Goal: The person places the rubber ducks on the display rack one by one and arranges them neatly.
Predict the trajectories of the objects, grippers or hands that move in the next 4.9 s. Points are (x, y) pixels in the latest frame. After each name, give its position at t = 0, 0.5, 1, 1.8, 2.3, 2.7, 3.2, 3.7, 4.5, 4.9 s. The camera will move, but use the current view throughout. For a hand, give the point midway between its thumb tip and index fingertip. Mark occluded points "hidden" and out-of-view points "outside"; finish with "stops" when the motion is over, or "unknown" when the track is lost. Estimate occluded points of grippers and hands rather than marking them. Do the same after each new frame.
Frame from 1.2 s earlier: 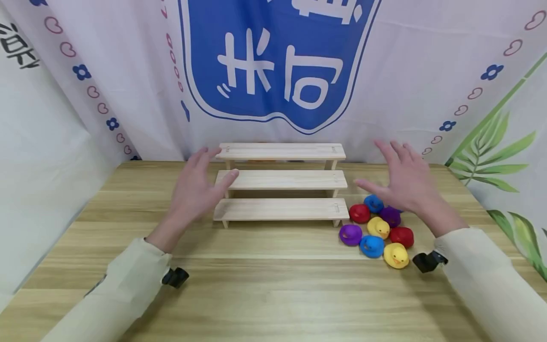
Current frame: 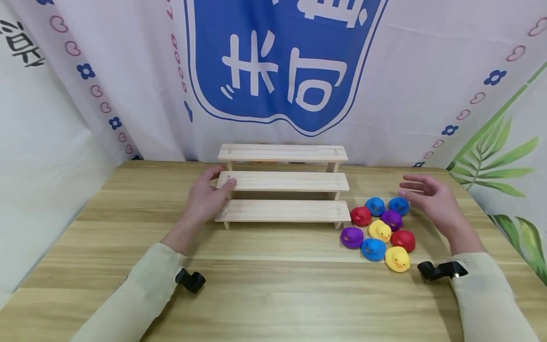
blue rubber duck: (399, 205) (399, 205) (398, 203) (399, 202) (398, 192) (388, 183) (375, 180) (362, 176) (338, 164) (322, 160)
right hand: (392, 182) (389, 196) (387, 202) (388, 201) (386, 190) (379, 182) (367, 179) (356, 174) (331, 162) (314, 159)

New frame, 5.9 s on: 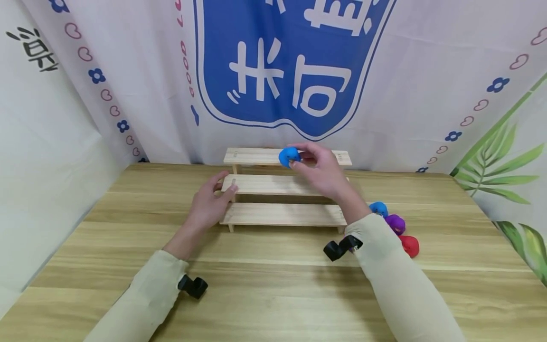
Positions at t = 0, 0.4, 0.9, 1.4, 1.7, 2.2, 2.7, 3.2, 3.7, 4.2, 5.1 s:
blue rubber duck: (289, 157) (277, 154) (265, 152) (257, 151) (253, 151) stops
right hand: (281, 155) (269, 152) (258, 151) (249, 149) (246, 149) (244, 147) (247, 146) (258, 151) (278, 156) (307, 164) (350, 179)

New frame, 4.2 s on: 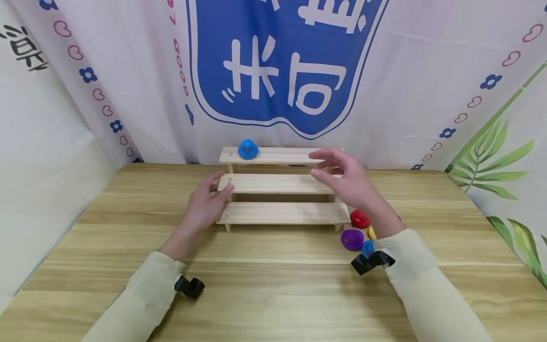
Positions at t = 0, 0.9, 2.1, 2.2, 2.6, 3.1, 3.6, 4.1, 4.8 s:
blue rubber duck: (373, 208) (373, 208) (373, 208) (373, 208) (373, 206) (372, 203) (372, 195) (367, 189) (360, 179)
right hand: (303, 163) (346, 177) (363, 201) (362, 202) (361, 206) (360, 204) (361, 192) (360, 187) (353, 177)

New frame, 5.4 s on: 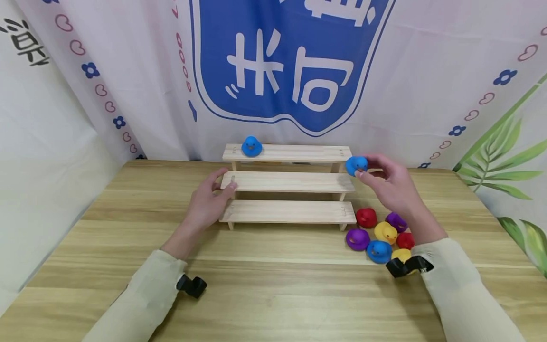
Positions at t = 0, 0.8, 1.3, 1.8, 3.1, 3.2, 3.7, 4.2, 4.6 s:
blue rubber duck: (356, 165) (328, 153) (312, 146) (300, 145) stops
right hand: (349, 164) (321, 152) (304, 144) (293, 144) (302, 143) (305, 144) (327, 151) (347, 164) (360, 175)

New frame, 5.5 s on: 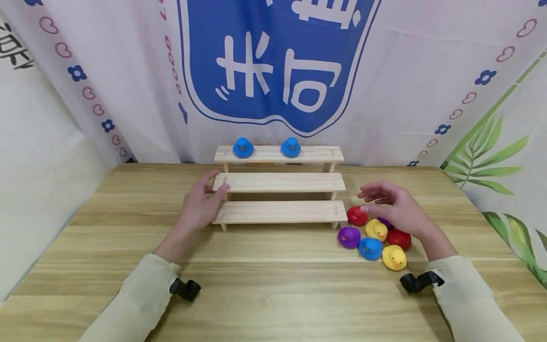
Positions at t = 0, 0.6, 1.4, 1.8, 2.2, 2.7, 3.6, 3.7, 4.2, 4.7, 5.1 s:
red rubber duck: (357, 216) (357, 216) (357, 213) (361, 201) (363, 195) (364, 188) (345, 163) (344, 161) (334, 155) (330, 150) (329, 149)
right hand: (354, 197) (349, 212) (347, 212) (350, 200) (352, 194) (352, 187) (338, 161) (336, 160) (327, 154) (324, 150) (322, 148)

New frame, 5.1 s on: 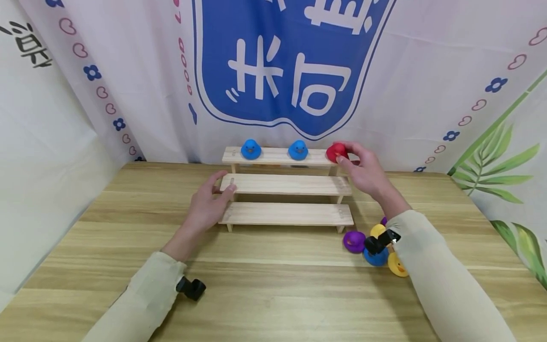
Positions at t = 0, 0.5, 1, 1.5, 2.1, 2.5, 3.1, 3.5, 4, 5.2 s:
right hand: (329, 151) (329, 149) (333, 150) (349, 158) (362, 175) (366, 184) (370, 195) (377, 203) (384, 217) (379, 212)

